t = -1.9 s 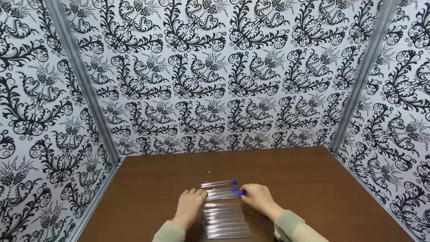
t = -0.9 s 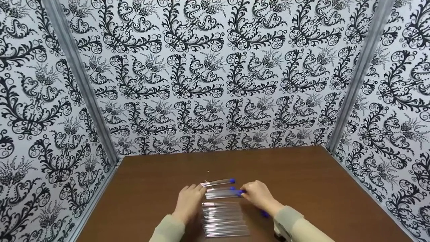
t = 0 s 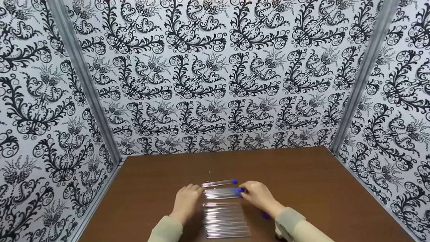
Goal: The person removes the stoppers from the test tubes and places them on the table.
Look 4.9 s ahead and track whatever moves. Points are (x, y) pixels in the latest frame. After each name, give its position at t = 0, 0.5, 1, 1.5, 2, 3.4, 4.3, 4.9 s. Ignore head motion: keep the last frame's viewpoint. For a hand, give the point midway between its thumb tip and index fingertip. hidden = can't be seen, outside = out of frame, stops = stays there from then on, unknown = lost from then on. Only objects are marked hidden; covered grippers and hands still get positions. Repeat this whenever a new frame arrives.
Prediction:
clear test tube: (221, 191) (223, 190) (222, 190) (221, 191) (222, 196) (223, 200) stops
blue stopper: (242, 190) (243, 189) (243, 190) (251, 186) (255, 184) (255, 185) hidden hidden
left hand: (204, 194) (207, 193) (206, 191) (205, 194) (206, 198) (205, 203) (203, 205) (210, 204)
right hand: (242, 192) (245, 191) (244, 192) (252, 188) (255, 187) (256, 186) (249, 191) (244, 198)

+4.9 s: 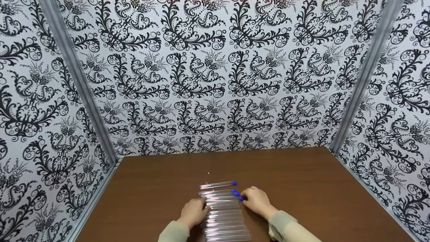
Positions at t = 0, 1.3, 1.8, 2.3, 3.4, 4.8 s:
clear test tube: (222, 200) (220, 191) (220, 192) (221, 192) (223, 193) (222, 195)
blue stopper: (241, 198) (240, 188) (240, 190) (242, 190) (244, 193) (244, 194)
left hand: (209, 206) (203, 193) (203, 192) (203, 192) (207, 196) (207, 199)
right hand: (244, 200) (241, 189) (242, 192) (243, 192) (247, 195) (248, 196)

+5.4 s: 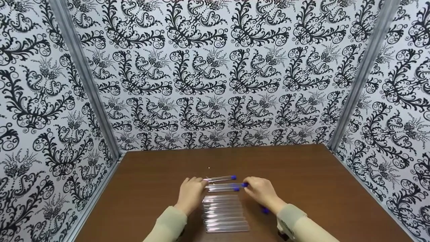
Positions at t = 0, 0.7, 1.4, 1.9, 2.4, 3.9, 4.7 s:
blue stopper: (245, 185) (244, 183) (250, 177) (254, 176) stops
left hand: (209, 188) (209, 186) (204, 190) (204, 196) (203, 198) (203, 194) (205, 193)
right hand: (246, 187) (246, 184) (251, 179) (255, 177) (254, 177) (242, 188) (240, 190)

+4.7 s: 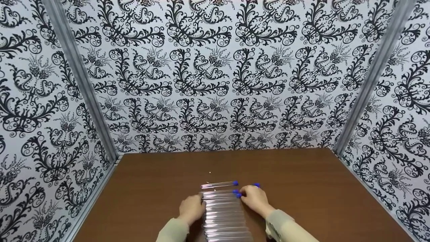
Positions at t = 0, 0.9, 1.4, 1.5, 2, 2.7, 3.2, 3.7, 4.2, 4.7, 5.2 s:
clear test tube: (220, 197) (223, 187) (224, 189) (224, 191) (226, 192) stops
blue stopper: (239, 196) (243, 186) (245, 188) (245, 190) (246, 192) (248, 193) stops
left hand: (205, 201) (207, 190) (207, 192) (207, 192) (208, 193) (210, 197) stops
right hand: (242, 197) (246, 188) (246, 191) (246, 192) (249, 195) stops

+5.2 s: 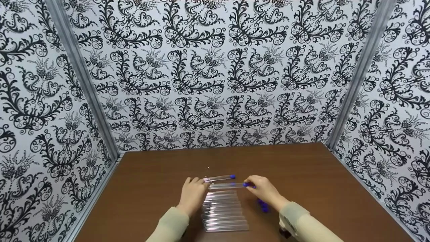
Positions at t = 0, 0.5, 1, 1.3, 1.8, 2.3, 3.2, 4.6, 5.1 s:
blue stopper: (246, 184) (246, 183) (248, 181) (249, 180) (253, 177) (256, 172) (253, 172) stops
right hand: (247, 188) (247, 186) (248, 183) (250, 181) (253, 178) (256, 174) (254, 172) (255, 178) (256, 178)

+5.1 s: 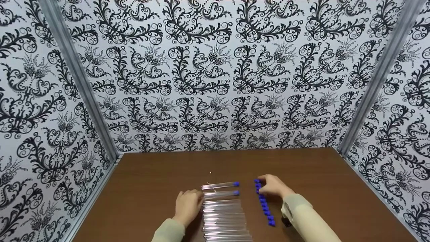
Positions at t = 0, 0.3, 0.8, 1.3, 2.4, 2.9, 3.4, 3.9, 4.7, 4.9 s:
right hand: (261, 187) (260, 186) (260, 183) (259, 184) (260, 184) (259, 182) (256, 182) (257, 182) (242, 192) (240, 195)

